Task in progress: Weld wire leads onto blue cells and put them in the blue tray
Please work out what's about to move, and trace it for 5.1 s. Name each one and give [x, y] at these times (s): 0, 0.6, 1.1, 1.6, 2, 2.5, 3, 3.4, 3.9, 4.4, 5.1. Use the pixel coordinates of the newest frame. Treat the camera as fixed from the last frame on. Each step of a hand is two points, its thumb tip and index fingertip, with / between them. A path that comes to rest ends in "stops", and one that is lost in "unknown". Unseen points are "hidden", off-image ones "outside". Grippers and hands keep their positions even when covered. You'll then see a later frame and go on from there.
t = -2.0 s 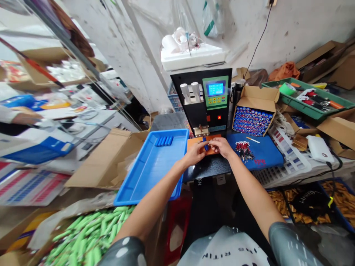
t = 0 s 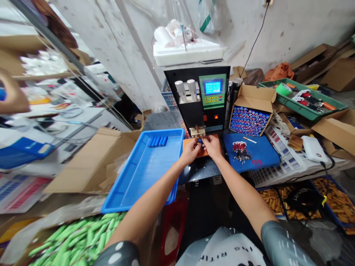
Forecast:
blue cylindrical cell: [199, 141] [199, 141] [199, 141] [200, 142] [206, 147] [241, 123] [256, 117] [256, 115] [254, 114] [252, 114] [245, 112]
red and black wire lead: [202, 139] [201, 138] [201, 138] [202, 139] [212, 145] [243, 129] [259, 124] [259, 122] [256, 120] [255, 120] hidden
left hand: [202, 144]/[204, 142] [202, 144]/[203, 142] [201, 144]/[203, 142] [204, 146]/[203, 142] [210, 146]/[207, 148] [248, 122]/[239, 127] [245, 115]/[248, 111] [243, 117]/[246, 112] [243, 115]/[245, 114] [242, 116]/[245, 112] [241, 119]/[244, 114]
right hand: [202, 137]/[203, 141] [201, 137]/[202, 141] [201, 137]/[202, 140] [202, 140]/[202, 141] [215, 145]/[214, 143] [244, 130]/[241, 126] [258, 121]/[258, 118] [258, 118]/[257, 115] [255, 116]/[254, 113] [254, 116]/[254, 114] [246, 110]/[246, 109]

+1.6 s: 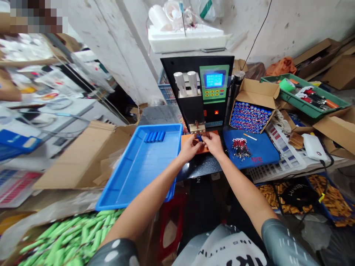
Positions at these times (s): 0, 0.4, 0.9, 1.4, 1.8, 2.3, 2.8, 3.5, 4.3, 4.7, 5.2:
blue cylindrical cell: [200, 138] [205, 144] [243, 120] [258, 113] [258, 111] [256, 110] [254, 110] [247, 108] hidden hidden hidden
red and black wire lead: [202, 135] [212, 142] [245, 126] [261, 121] [260, 119] [258, 117] [257, 117] hidden hidden hidden hidden
left hand: [204, 142]/[203, 138] [210, 143]/[207, 145] [250, 119]/[240, 124] [246, 112]/[250, 107] [244, 113]/[247, 109] [244, 112]/[246, 110] [243, 113]/[247, 108] [242, 115]/[246, 111] [247, 107]/[249, 102] [245, 106]/[248, 103] [246, 111]/[253, 108]
right hand: [201, 136]/[201, 138] [215, 142]/[214, 140] [245, 127]/[242, 123] [260, 118]/[259, 115] [260, 115]/[259, 112] [257, 113]/[256, 110] [256, 112]/[255, 111] [248, 107]/[247, 106] [272, 102]/[264, 106] [269, 104]/[264, 108] [271, 105]/[264, 108]

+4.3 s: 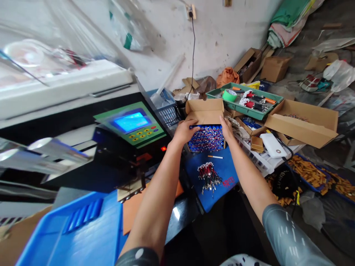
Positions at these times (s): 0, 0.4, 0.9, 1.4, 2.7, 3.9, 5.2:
red and black wire lead: hidden hidden hidden hidden hidden [205, 164] [136, 232]
left hand: [198, 128]/[199, 122] [195, 128]/[197, 124] [197, 133]/[204, 127] [199, 129]/[201, 129] outside/[165, 250] [91, 256]/[103, 238] [128, 243]/[135, 240]
right hand: [220, 116]/[217, 119] [219, 118]/[217, 121] [219, 119]/[218, 121] [219, 119]/[218, 122] [233, 120]/[232, 120] [199, 156]/[203, 159] [128, 243]/[146, 226]

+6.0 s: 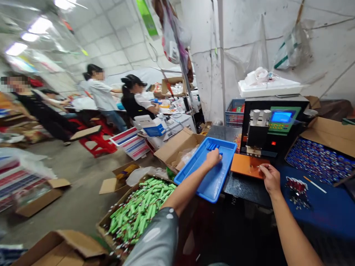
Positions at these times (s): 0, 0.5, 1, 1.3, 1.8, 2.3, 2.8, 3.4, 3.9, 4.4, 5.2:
blue cylindrical cell: [217, 152] [252, 162] [254, 161] [253, 160] [253, 160] [253, 160] [252, 160] [253, 162] [254, 163] stops
red and black wire lead: [258, 168] [260, 164] [255, 159] [254, 158] [253, 158] [253, 158] [253, 158] [254, 160] [251, 168] [252, 169] [258, 166]
left hand: [218, 155]/[218, 153] [252, 165]/[251, 161] [254, 165]/[253, 162] [254, 165]/[253, 162] [254, 165]/[253, 160] [254, 164]/[253, 161] [254, 164]/[253, 161] [252, 165]/[251, 159] [246, 170]/[246, 172] [250, 170]/[249, 169] [253, 169]/[255, 164]
right hand: [260, 165]/[259, 166] [264, 164]/[261, 165] [258, 159]/[255, 161] [255, 158]/[253, 159] [254, 158]/[252, 159] [254, 158]/[252, 159] [254, 158]/[252, 159] [254, 161]/[254, 165] [255, 162]/[255, 166] [251, 167]/[250, 169] [258, 161]/[257, 165]

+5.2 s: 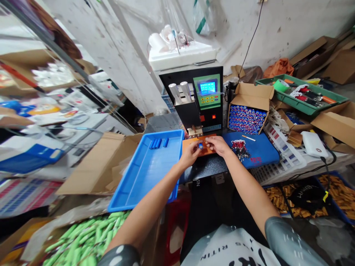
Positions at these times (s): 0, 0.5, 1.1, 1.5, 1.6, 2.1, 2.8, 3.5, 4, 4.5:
blue cylindrical cell: [200, 146] [198, 141] [198, 141] [198, 141] [198, 141] [198, 141] [198, 141] [219, 134] [251, 115] [252, 113]
red and black wire lead: [206, 144] [201, 140] [201, 139] [200, 138] [200, 138] [200, 139] [201, 139] [222, 140] hidden hidden
left hand: [202, 148]/[203, 143] [201, 144]/[201, 144] [201, 144]/[201, 144] [201, 144]/[201, 144] [201, 144]/[201, 144] [201, 145]/[202, 143] [201, 144]/[201, 144] [226, 134]/[219, 140] [244, 116]/[245, 113] [243, 117]/[248, 111]
right hand: [204, 139]/[206, 142] [200, 137]/[201, 140] [202, 137]/[202, 139] [200, 137]/[201, 140] [200, 137]/[200, 140] [200, 137]/[200, 139] [201, 136]/[201, 141] [224, 142]/[222, 138] [251, 119]/[251, 115] [253, 115]/[253, 112]

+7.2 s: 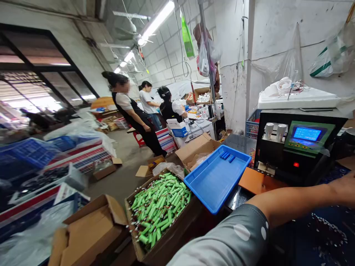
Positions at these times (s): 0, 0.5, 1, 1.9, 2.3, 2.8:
red and black wire lead: hidden hidden hidden [324, 220] [349, 227] [335, 218]

